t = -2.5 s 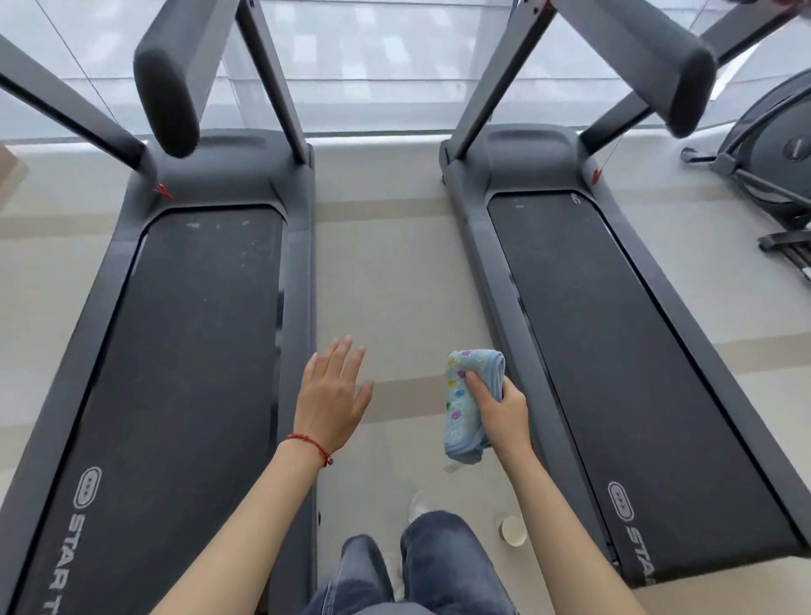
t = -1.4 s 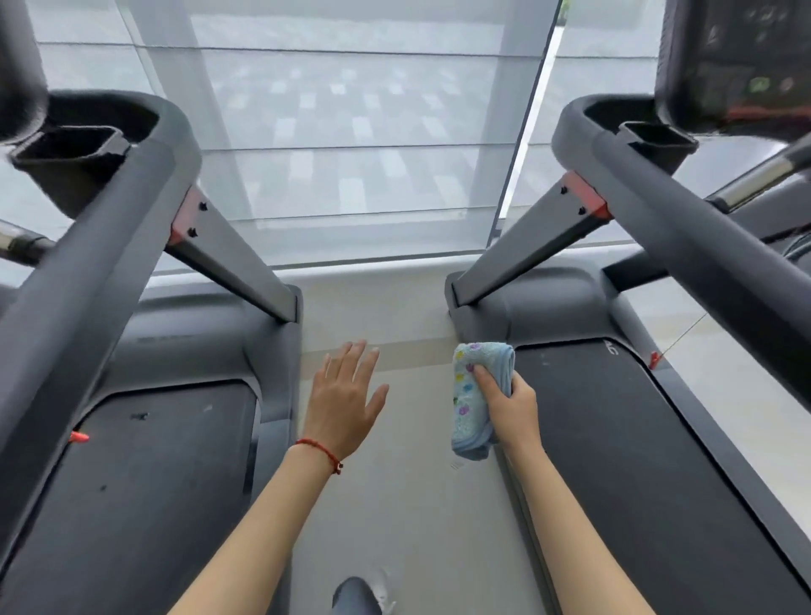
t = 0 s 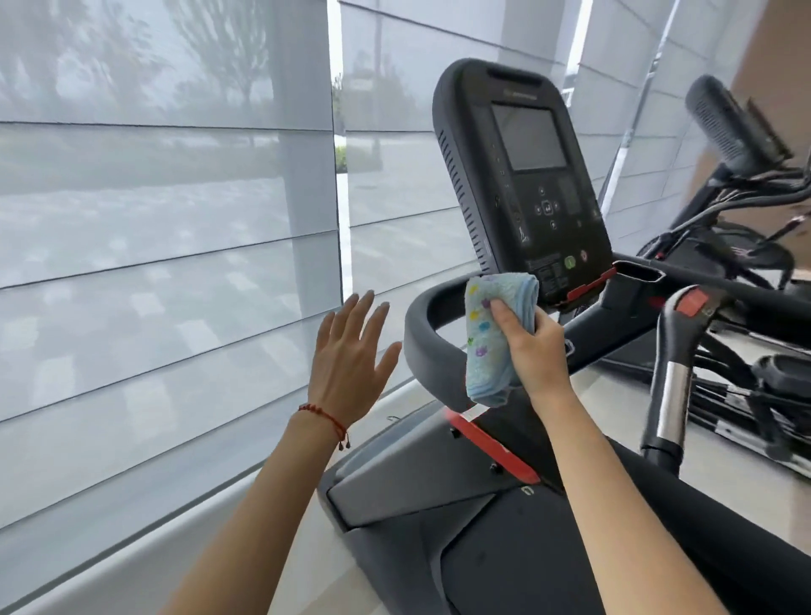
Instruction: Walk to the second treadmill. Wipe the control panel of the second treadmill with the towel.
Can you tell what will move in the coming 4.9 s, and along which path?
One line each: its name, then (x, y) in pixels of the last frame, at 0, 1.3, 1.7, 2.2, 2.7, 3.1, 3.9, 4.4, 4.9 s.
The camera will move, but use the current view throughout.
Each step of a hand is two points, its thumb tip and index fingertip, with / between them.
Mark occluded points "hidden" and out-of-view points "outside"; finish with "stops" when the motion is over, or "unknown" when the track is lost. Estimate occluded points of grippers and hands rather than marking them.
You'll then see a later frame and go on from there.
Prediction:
light blue polka-dot towel: (497, 335) (548, 149) (517, 143) (534, 130) (559, 135) (514, 138) (539, 107) (477, 110) (479, 136)
left hand: (395, 340)/(381, 311) (491, 164)/(479, 145) (486, 159)/(479, 133) (487, 156)/(479, 130) (487, 155)/(482, 127) (487, 157)/(482, 128) (488, 154)/(479, 120) (461, 116)/(447, 89) (458, 116)/(456, 93)
right hand: (493, 297)/(497, 299) (546, 126)/(548, 132) (512, 123)/(520, 136) (531, 109)/(536, 123) (556, 115)/(559, 130) (509, 121)/(514, 136) (538, 84)/(539, 93) (470, 89)/(478, 107) (476, 109)/(483, 126)

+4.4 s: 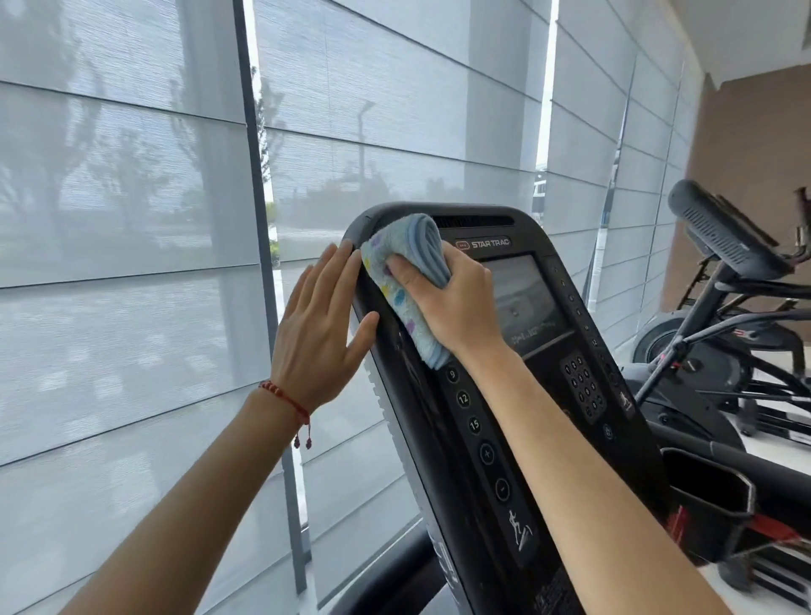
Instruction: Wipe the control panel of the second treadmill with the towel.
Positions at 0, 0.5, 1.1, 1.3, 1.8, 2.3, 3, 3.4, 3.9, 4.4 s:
light blue polka-dot towel: (408, 284) (413, 335) (474, 395) (510, 445) (499, 497) (576, 390) (604, 386) (561, 440) (650, 428) (579, 525)
left hand: (377, 299)/(354, 250) (373, 299)/(370, 256) (433, 332)/(426, 302) (429, 328)/(429, 303) (421, 327)/(424, 303) (456, 384)/(447, 351) (483, 432)/(475, 395) (477, 426)/(473, 400) stops
right hand: (388, 255)/(411, 277) (399, 294)/(421, 314) (471, 352)/(482, 374) (508, 405)/(514, 419) (497, 457)/(505, 477) (572, 356)/(574, 375) (601, 356)/(605, 379) (550, 416)/(566, 433) (647, 402)/(646, 417) (563, 492)/(575, 499)

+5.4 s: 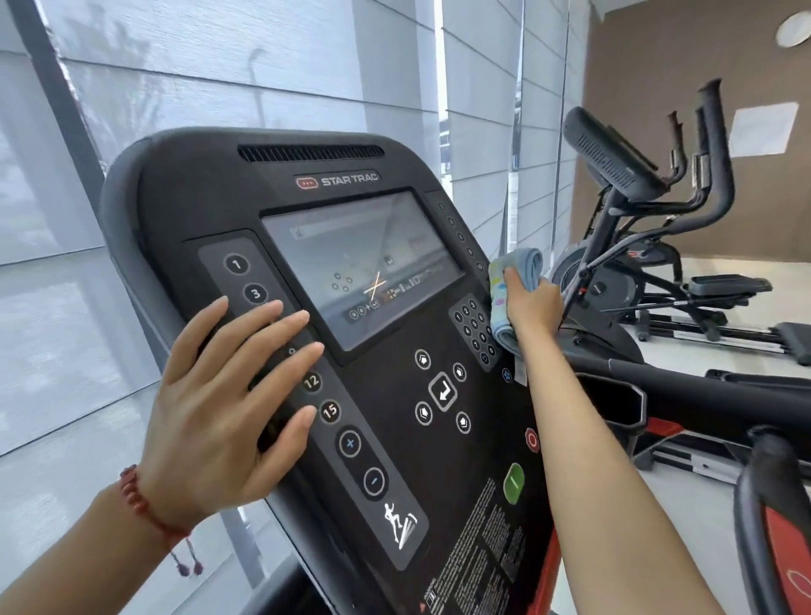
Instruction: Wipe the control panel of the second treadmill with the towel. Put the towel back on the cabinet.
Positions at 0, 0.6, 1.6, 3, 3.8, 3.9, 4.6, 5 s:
light blue polka-dot towel: (512, 297) (448, 211) (483, 403) hidden hidden hidden hidden hidden
left hand: (309, 379)/(309, 338) (287, 354)/(299, 320) (282, 358)/(288, 317) unknown
right hand: (509, 263)/(509, 286) (443, 180)/(449, 202) (474, 365)/(476, 374) unknown

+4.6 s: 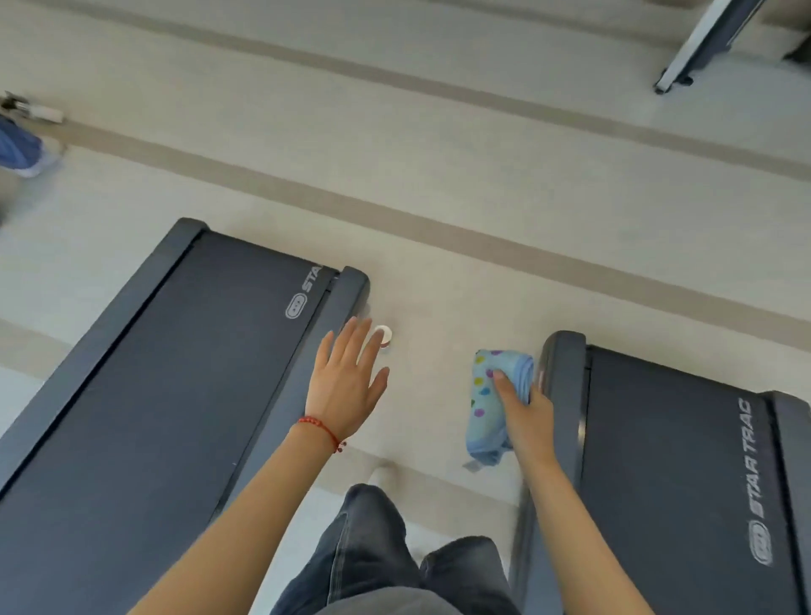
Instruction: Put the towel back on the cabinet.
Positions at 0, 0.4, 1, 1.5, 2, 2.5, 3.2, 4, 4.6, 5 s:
light blue polka-dot towel: (497, 404) (531, 322) (598, 173) (567, 79) (503, 14) outside outside outside outside outside
left hand: (383, 364)/(377, 336) (433, 273)/(423, 261) (516, 140)/(497, 147) (493, 71)/(479, 74) (443, 25)/(429, 30) outside outside outside outside outside
right hand: (494, 370)/(496, 376) (532, 295)/(531, 299) (596, 151)/(596, 156) (565, 60)/(563, 67) (496, 2)/(497, 2) outside outside outside outside outside

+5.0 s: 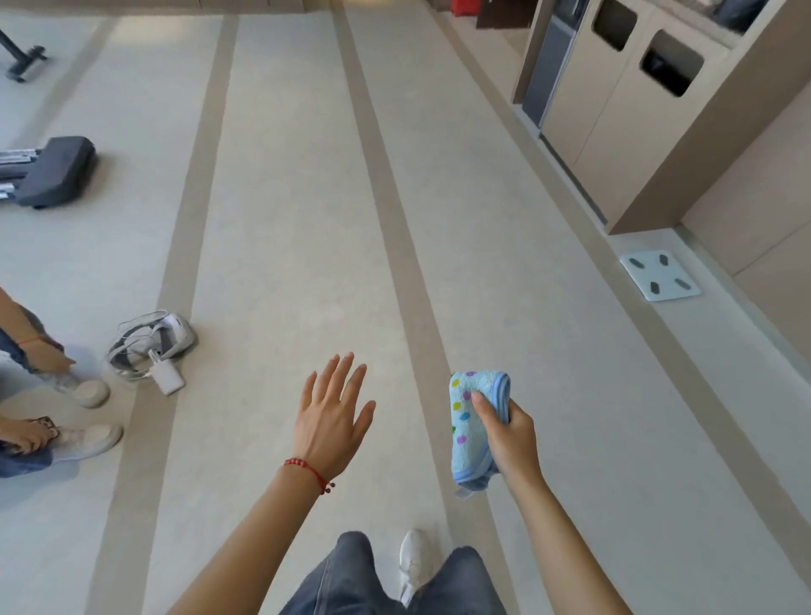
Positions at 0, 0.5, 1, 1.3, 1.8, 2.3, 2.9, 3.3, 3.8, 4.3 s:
light blue polka-dot towel: (476, 427) (466, 233) (454, 129) (448, 81) (429, 36) (432, 9) outside outside outside outside
left hand: (371, 390)/(361, 374) (388, 216)/(379, 222) (394, 116)/(386, 125) (399, 68)/(389, 81) (386, 24)/(380, 35) outside/(392, 7) outside outside outside outside
right hand: (472, 392)/(472, 406) (462, 212)/(462, 221) (450, 115)/(450, 122) (444, 69)/(445, 78) (427, 26)/(427, 32) (431, 1)/(431, 6) outside outside outside outside

